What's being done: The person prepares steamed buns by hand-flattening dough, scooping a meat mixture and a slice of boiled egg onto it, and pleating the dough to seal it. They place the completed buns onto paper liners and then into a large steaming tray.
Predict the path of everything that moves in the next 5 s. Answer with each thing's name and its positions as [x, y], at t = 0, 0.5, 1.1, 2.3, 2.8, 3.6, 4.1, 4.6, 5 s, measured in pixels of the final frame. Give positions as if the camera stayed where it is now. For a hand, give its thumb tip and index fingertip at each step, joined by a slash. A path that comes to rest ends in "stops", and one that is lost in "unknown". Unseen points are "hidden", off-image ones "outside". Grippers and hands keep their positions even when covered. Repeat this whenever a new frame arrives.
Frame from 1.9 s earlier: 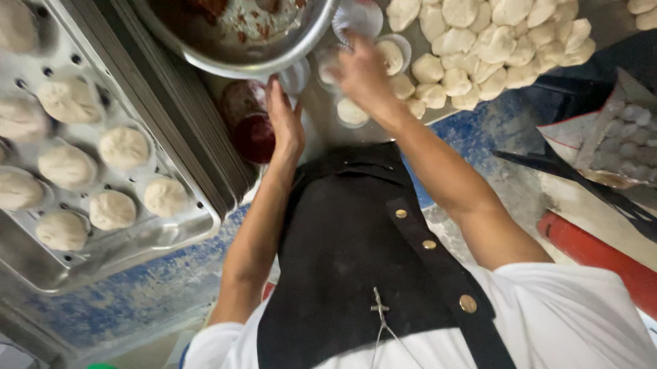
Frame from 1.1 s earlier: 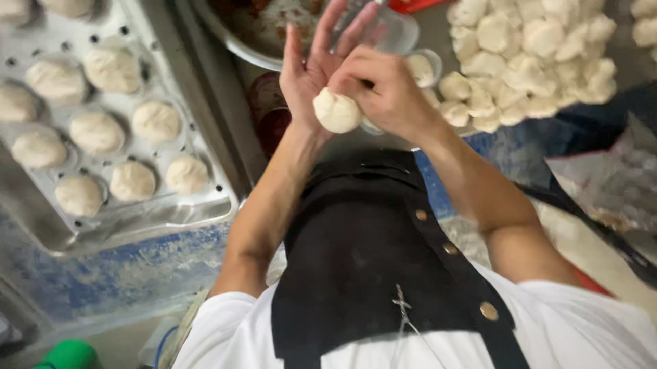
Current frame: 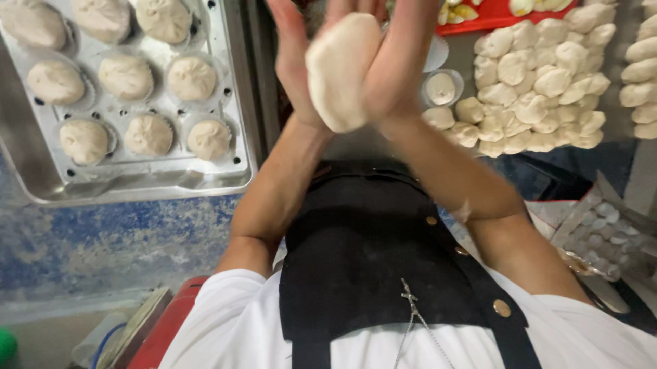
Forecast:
white dough bun: [342, 72] [327, 107] [342, 110] [347, 67] [337, 8] [342, 23] [361, 82] [366, 47] [379, 48]
metal spoon: hidden hidden hidden [368, 4] outside [395, 11] [389, 29] stops
left hand: [294, 32]/[369, 37] [248, 35]/[310, 9] [336, 102]/[346, 107] [332, 49]/[348, 53] [320, 0]/outside [329, 17]/[337, 2] [360, 68]/[367, 60] [351, 42]/[361, 25] [383, 59]/[381, 36]
right hand: [317, 55]/outside [350, 100]/[356, 87] unknown

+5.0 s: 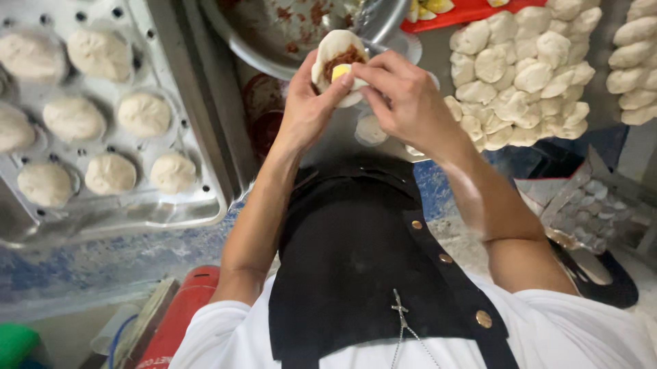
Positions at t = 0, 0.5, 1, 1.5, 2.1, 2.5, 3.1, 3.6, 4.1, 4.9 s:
white dough bun: [341, 67] [331, 93] [325, 78] [341, 123] [350, 142] [348, 121] [339, 98] [326, 101] [333, 94] [344, 130]
boiled egg slice: [342, 73] [335, 99] [326, 90] [334, 124] hidden hidden hidden hidden hidden hidden
left hand: [347, 77]/[343, 48] [338, 109]/[335, 60] [335, 96]/[316, 62] [341, 132]/[345, 102] [349, 140]/[363, 119] [333, 124]/[338, 72] [300, 99]/[320, 54] [310, 127]/[334, 78] [302, 84]/[333, 64] [331, 112]/[354, 110]
right hand: [359, 89]/[351, 67] [344, 84]/[338, 71] [355, 92]/[364, 76] [369, 129]/[362, 102] [357, 149]/[361, 138] [356, 131]/[358, 117] [348, 109]/[352, 95] [346, 110]/[350, 91] [355, 99]/[357, 90] [350, 128]/[357, 120]

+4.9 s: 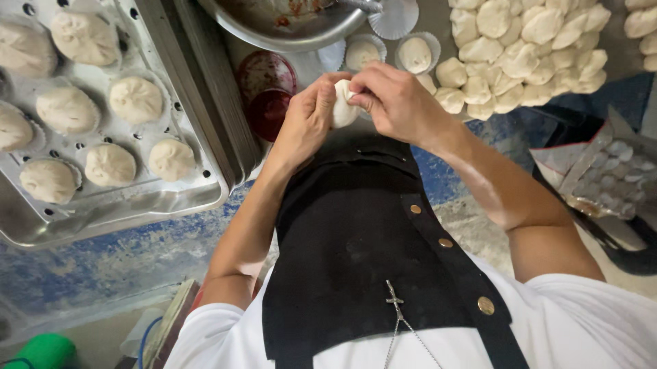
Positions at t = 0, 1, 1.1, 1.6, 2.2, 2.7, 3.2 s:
white dough bun: [344, 103] [327, 88] [330, 87] [328, 93] [340, 127] [349, 89] [311, 57]
white paper liner: hidden hidden hidden hidden [327, 56] [327, 56] [310, 59]
left hand: [328, 83]/[354, 81] [280, 59]/[335, 65] [281, 59]/[336, 63] [289, 62]/[335, 71] [317, 96]/[343, 106] [272, 40]/[285, 37] [268, 48]/[285, 52]
right hand: [350, 100]/[357, 90] [341, 108]/[345, 78] [341, 107]/[349, 78] [345, 104]/[340, 76] [336, 147]/[340, 99] [343, 98]/[349, 67] [324, 69]/[308, 47]

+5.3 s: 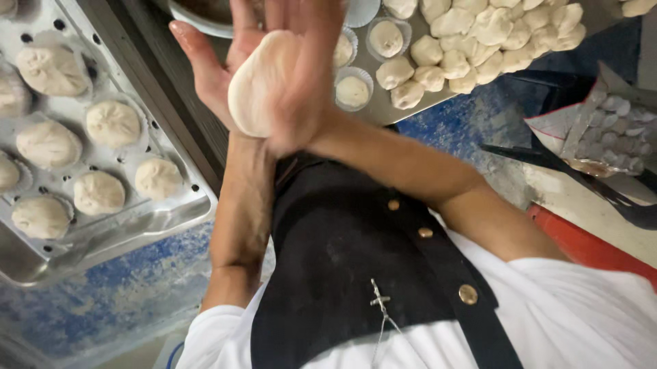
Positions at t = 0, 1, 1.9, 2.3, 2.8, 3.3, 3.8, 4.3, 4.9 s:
white dough bun: [262, 84] [247, 89] [294, 38] [287, 41] [285, 38] [277, 39] [257, 9] [225, 23] [290, 47]
left hand: [187, 34]/outside [254, 92]/[257, 83] [287, 25]/[296, 22] [282, 27]/[293, 26] [282, 30]/[289, 28] [276, 29]/[281, 30] [217, 14]/outside [196, 22]/[219, 6] [284, 50]/[288, 27]
right hand: [191, 63]/outside outside outside outside outside outside outside outside outside

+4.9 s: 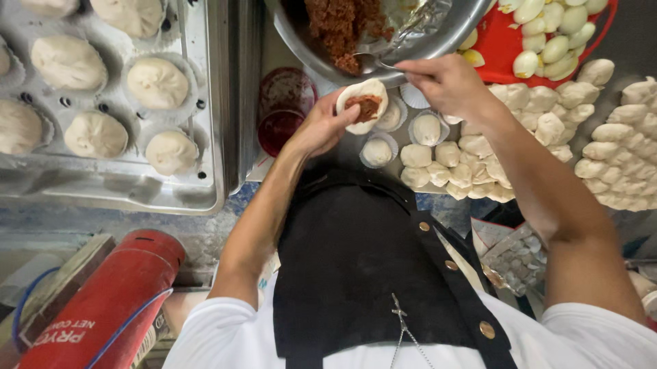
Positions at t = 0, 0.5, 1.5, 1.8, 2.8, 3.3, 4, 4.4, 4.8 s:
white dough bun: [362, 106] [342, 45] [346, 68] [346, 69] [343, 68] [437, 180] [423, 108] [418, 105] [397, 118]
metal spoon: [376, 64] [392, 65] [388, 53] [380, 56] [398, 47] [387, 53] stops
boiled egg slice: hidden hidden hidden hidden hidden hidden [467, 47] [430, 98] [400, 117]
left hand: [359, 107]/[368, 88] [322, 42]/[340, 29] [335, 51]/[343, 40] [344, 59]/[345, 43] [336, 63]/[338, 44] [427, 170]/[434, 157] [409, 94]/[424, 82] [414, 97]/[418, 80] [404, 118]/[404, 94]
right hand: [406, 75]/[392, 65] [418, 112]/[415, 84] [411, 111]/[416, 78] [400, 111]/[402, 82] [401, 73]/[404, 53] [484, 61]/[484, 56] [468, 53]/[477, 48] [433, 113]/[441, 98] [419, 138]/[420, 120]

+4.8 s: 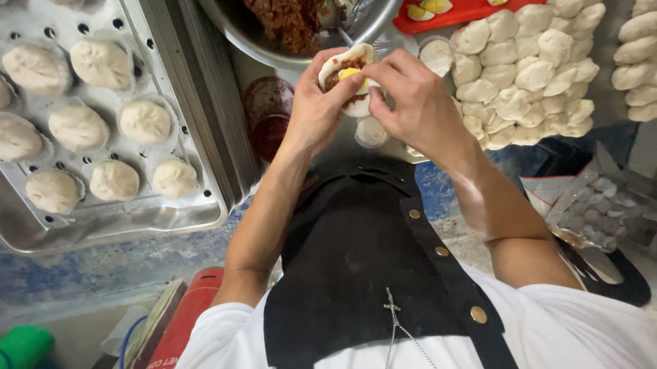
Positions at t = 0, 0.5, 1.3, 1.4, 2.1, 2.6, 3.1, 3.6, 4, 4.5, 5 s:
white dough bun: [348, 79] [332, 103] [336, 106] [341, 112] [340, 105] [341, 107] [344, 83] [336, 64] [339, 68] [346, 70] [333, 75]
boiled egg slice: [351, 77] [328, 104] [332, 108] [335, 114] [332, 115] [342, 116] hidden hidden hidden hidden hidden
left hand: [358, 76]/[354, 53] [330, 104]/[329, 68] [341, 115]/[336, 82] [341, 120]/[340, 87] [336, 127]/[335, 62] [333, 117]/[308, 39] [333, 83]/[331, 32] [321, 71]/[317, 30] [334, 74]/[323, 41] [331, 84]/[334, 48] [303, 86]/[287, 27]
right hand: [372, 91]/[364, 72] [369, 90]/[366, 75] [361, 115]/[374, 96] [368, 119]/[373, 89] [349, 123]/[351, 98] [356, 111]/[361, 93] [351, 91]/[359, 70] [341, 84]/[351, 48] [345, 87]/[351, 65] [345, 99]/[350, 82] [339, 93]/[351, 74]

